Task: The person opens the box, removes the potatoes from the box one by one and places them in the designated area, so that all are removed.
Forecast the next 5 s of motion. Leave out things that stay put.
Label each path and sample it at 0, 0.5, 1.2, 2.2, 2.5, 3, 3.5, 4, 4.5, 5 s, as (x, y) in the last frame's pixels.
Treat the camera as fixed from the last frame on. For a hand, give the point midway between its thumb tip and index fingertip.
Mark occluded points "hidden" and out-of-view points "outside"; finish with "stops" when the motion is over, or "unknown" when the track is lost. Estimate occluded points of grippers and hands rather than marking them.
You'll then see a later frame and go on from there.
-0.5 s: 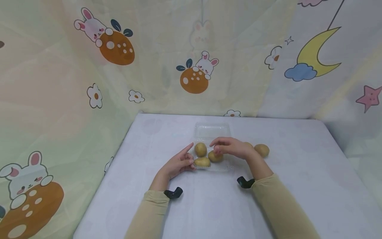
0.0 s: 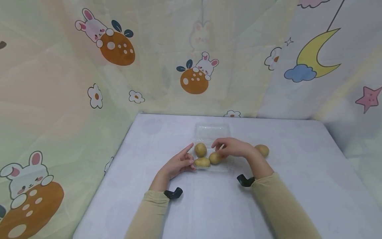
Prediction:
oval yellow potato: (215, 158) (214, 156) (213, 156) (214, 155) (215, 154) (216, 151) (225, 146) (235, 147) (244, 153) (251, 161)
right hand: (217, 151) (214, 152) (212, 156) (215, 156) (215, 156) (217, 152) (225, 147) (237, 147) (246, 153) (252, 160)

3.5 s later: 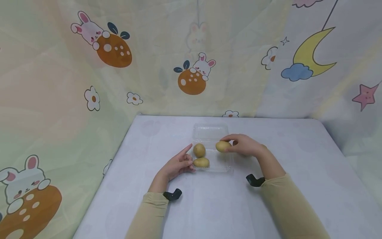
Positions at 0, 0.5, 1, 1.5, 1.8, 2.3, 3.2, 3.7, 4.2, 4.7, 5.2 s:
oval yellow potato: (223, 147) (233, 147) (243, 153) (249, 160) (250, 162) (250, 163) (250, 164) stops
right hand: (223, 147) (235, 147) (244, 153) (251, 160) (251, 162) (252, 164) (251, 164) (252, 163) (248, 158) (236, 155) (222, 154)

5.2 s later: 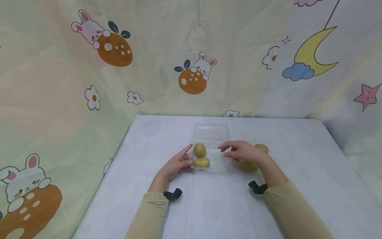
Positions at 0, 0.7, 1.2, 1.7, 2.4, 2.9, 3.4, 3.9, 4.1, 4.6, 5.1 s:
elongated yellow potato: (202, 162) (202, 162) (202, 162) (202, 162) (202, 162) (201, 163) (201, 162) (203, 162) (204, 160) (207, 155) (215, 153)
right hand: (223, 154) (212, 155) (208, 158) (206, 161) (202, 164) (202, 165) (202, 164) (204, 163) (205, 160) (210, 155) (217, 153)

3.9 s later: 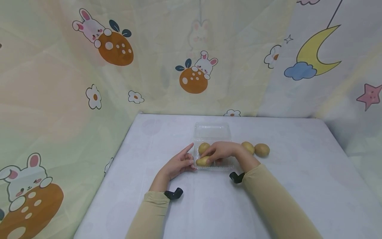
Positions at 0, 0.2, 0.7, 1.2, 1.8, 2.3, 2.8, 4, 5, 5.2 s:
elongated yellow potato: (204, 161) (205, 160) (208, 154) (216, 152) (229, 149) (244, 152) (257, 156) (268, 163) stops
right hand: (205, 162) (206, 160) (211, 155) (218, 153) (232, 150) (248, 152) (262, 155) (272, 163) stops

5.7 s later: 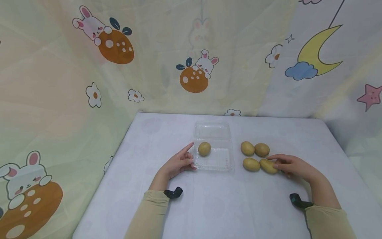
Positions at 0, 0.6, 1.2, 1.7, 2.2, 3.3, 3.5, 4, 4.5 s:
right hand: (273, 163) (275, 161) (266, 152) (247, 145) (233, 143) (215, 145) (212, 145) (207, 148) (205, 150)

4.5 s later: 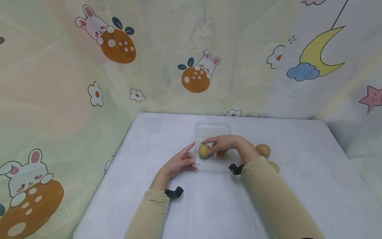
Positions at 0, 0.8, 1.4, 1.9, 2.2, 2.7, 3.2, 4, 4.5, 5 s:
round yellow potato: (204, 151) (203, 153) (203, 153) (203, 153) (203, 153) (208, 147) (221, 144) (243, 144) (262, 146) (276, 151)
right hand: (206, 150) (203, 153) (203, 154) (203, 154) (203, 155) (207, 149) (222, 146) (244, 145) (264, 146) (279, 151)

